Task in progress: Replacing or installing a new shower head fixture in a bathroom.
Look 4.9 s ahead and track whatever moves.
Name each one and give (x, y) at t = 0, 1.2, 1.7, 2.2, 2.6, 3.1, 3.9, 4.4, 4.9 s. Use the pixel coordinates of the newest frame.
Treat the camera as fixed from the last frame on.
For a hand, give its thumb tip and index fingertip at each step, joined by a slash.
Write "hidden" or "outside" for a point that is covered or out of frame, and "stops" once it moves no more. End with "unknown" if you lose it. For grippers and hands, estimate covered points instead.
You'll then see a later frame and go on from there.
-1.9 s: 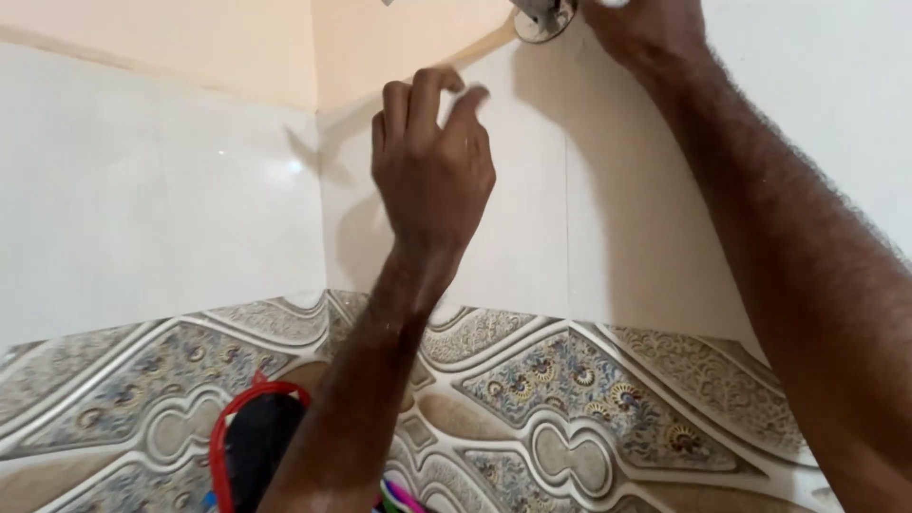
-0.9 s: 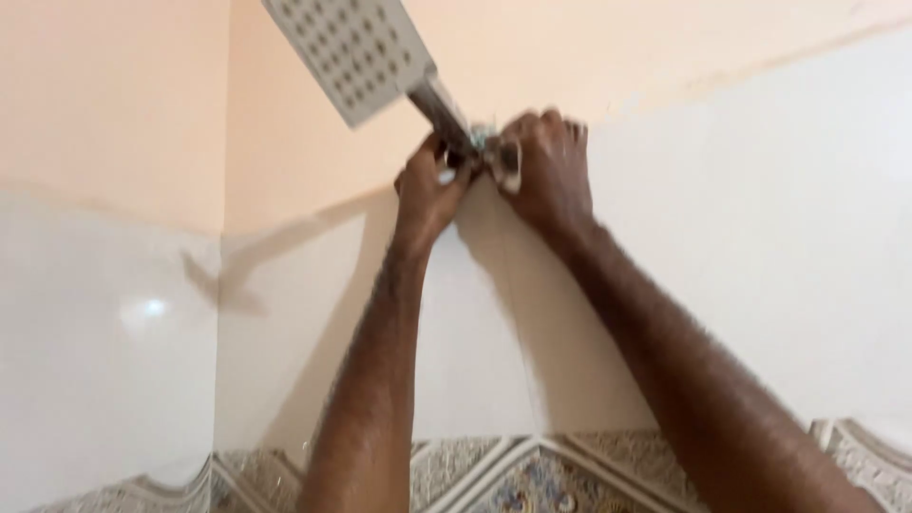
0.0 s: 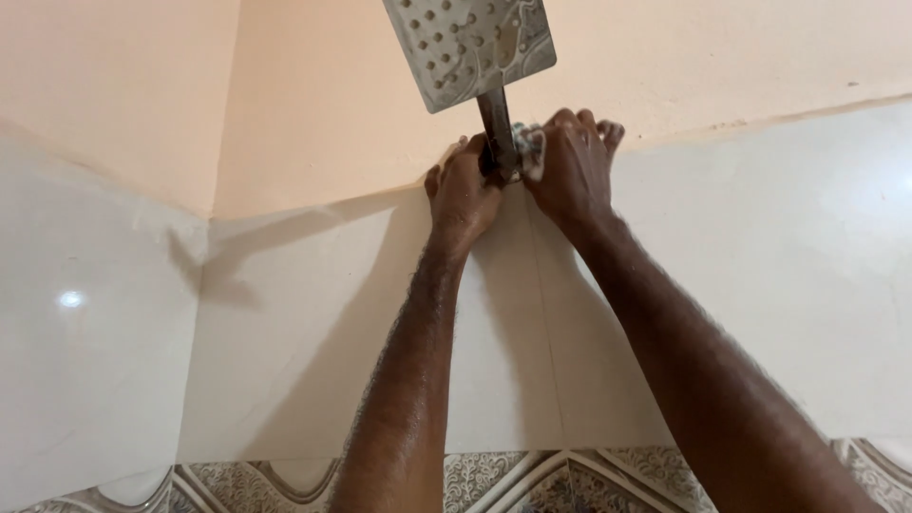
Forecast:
small green soapy scouring pad: (520, 143) (522, 167) (534, 157) (542, 153) (511, 182) (545, 155) (533, 157) (537, 138) (529, 140)
left hand: (503, 168)/(503, 143) (499, 175)/(499, 150) (514, 169)/(511, 143) (507, 184)/(500, 151) (502, 207)/(499, 176) (515, 181)/(495, 149) (518, 154)/(519, 139) (529, 154)/(521, 131) (532, 179)/(503, 159)
right hand: (525, 165)/(528, 149) (534, 187)/(528, 169) (548, 161)/(532, 147) (541, 168)/(539, 140) (520, 212)/(514, 193) (552, 193)/(550, 176) (551, 186)/(545, 159) (542, 150)/(539, 134) (524, 151)/(530, 134)

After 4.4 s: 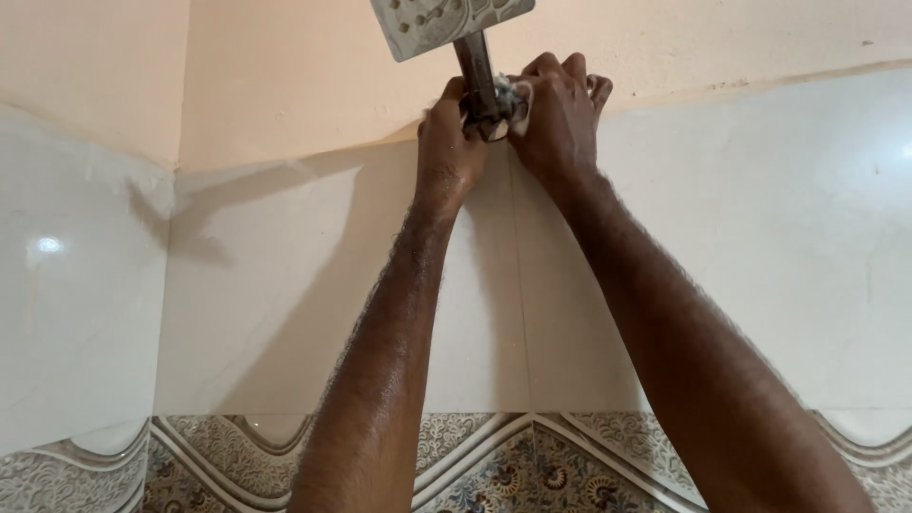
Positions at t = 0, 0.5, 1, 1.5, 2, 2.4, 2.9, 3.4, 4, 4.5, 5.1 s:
small green soapy scouring pad: (504, 94) (496, 96) (498, 70) (506, 89) (501, 109) (494, 87) (498, 79) (506, 75) (503, 65) (496, 62) (485, 89)
left hand: (492, 112)/(485, 87) (495, 140)/(465, 117) (483, 120)/(486, 109) (484, 125)/(450, 98) (487, 131)/(480, 112) (479, 120)/(476, 78) (506, 112)/(481, 67) (495, 119)/(461, 105) (474, 112)/(458, 82) (468, 116)/(442, 98) (465, 126)/(443, 92)
right hand: (508, 108)/(506, 89) (490, 108)/(497, 90) (494, 75)/(495, 67) (502, 113)/(517, 100) (517, 134)/(513, 114) (484, 97)/(490, 96) (504, 97)/(497, 83) (511, 98)/(509, 87) (509, 73)/(500, 62) (492, 63)/(485, 69) (483, 120)/(494, 89)

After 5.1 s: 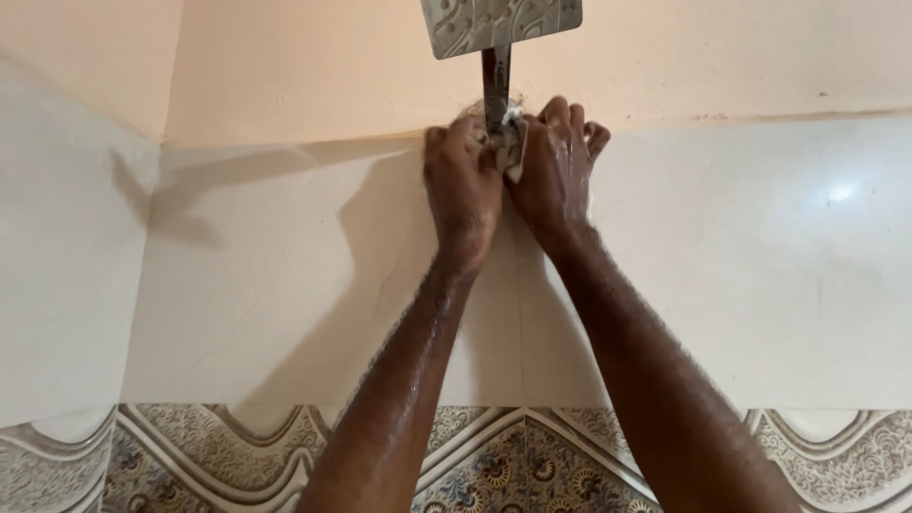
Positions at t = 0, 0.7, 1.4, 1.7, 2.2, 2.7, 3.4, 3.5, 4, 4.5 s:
small green soapy scouring pad: (510, 125) (488, 142) (487, 121) (489, 108) (481, 102) stops
left hand: (489, 157)/(471, 123) (486, 146)/(479, 149) (472, 120)/(477, 99) (479, 111)/(472, 115) (481, 108)/(476, 109) (479, 104)/(471, 109) (481, 106)/(489, 105) (464, 94)/(460, 103) (458, 96)/(457, 100) (467, 108)/(470, 107)
right hand: (505, 154)/(519, 127) (491, 153)/(525, 82) (520, 154)/(522, 97) (514, 144)/(510, 108) (517, 159)/(522, 104) (514, 154)/(518, 101) (507, 148)/(519, 97) (509, 146)/(523, 96) (507, 147)/(517, 104) (509, 142)/(528, 104)

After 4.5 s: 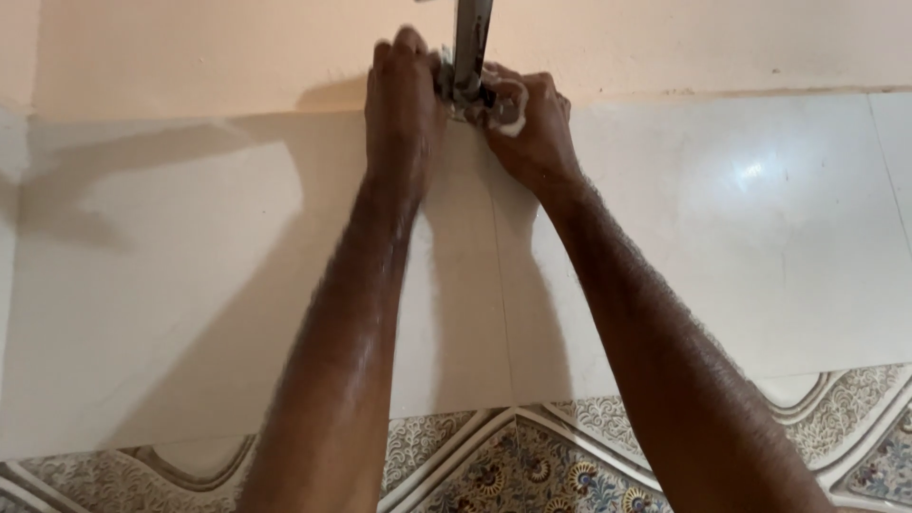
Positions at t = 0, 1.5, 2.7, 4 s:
small green soapy scouring pad: (445, 71) (453, 78) (445, 78) (462, 169)
left hand: (424, 79)/(429, 77) (452, 82)/(455, 78) (443, 94)/(453, 92) (457, 186)/(446, 165)
right hand: (471, 119)/(492, 77) (478, 120)/(482, 78) (473, 123)/(473, 99) (482, 195)/(477, 153)

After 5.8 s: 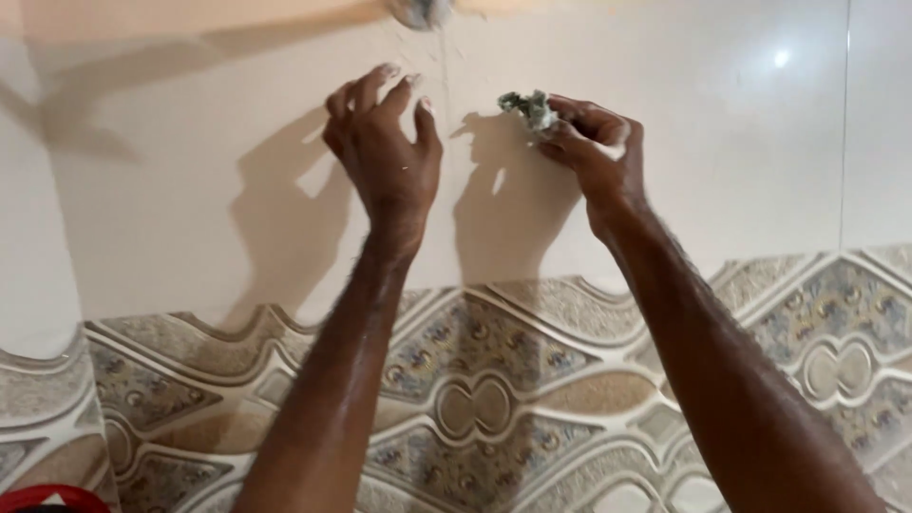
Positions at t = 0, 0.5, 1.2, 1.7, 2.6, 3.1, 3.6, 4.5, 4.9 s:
small green soapy scouring pad: (529, 110) (520, 266) (507, 233) (528, 99) (491, 98) outside outside outside outside
left hand: (423, 110)/(409, 79) (524, 280)/(512, 259) (513, 250)/(498, 221) (516, 130)/(512, 72) outside outside outside outside outside
right hand: (549, 123)/(546, 99) (549, 282)/(540, 262) (532, 249)/(517, 235) (550, 121)/(535, 103) (503, 118)/(499, 77) outside outside outside outside

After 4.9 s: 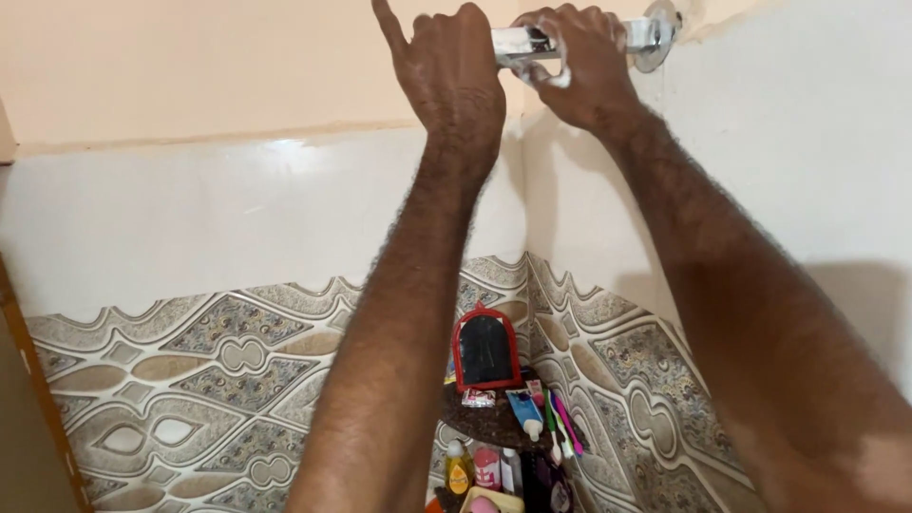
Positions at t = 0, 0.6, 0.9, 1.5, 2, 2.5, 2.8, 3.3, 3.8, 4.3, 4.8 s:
small green soapy scouring pad: (495, 47) (471, 43) (470, 50) (475, 44) (480, 38) (467, 35) (466, 40) (462, 41) (465, 33) (464, 32) (464, 23)
left hand: (469, 53)/(471, 55) (456, 51)/(446, 57) (465, 49)/(437, 44) (462, 53)/(460, 59) (487, 51)/(467, 29) (452, 26)/(449, 26) (455, 30)/(456, 27) (454, 35)/(455, 21) (451, 32)/(453, 19) (456, 33)/(458, 21) (435, 7)/(445, 23)
right hand: (526, 72)/(524, 26) (492, 65)/(516, 28) (510, 55)/(514, 35) (509, 44)/(514, 26) (511, 37)/(521, 18) (514, 32)/(523, 11) (512, 32)/(522, 12) (516, 34)/(525, 13) (519, 33)/(526, 6) (521, 35)/outside (527, 33)/outside

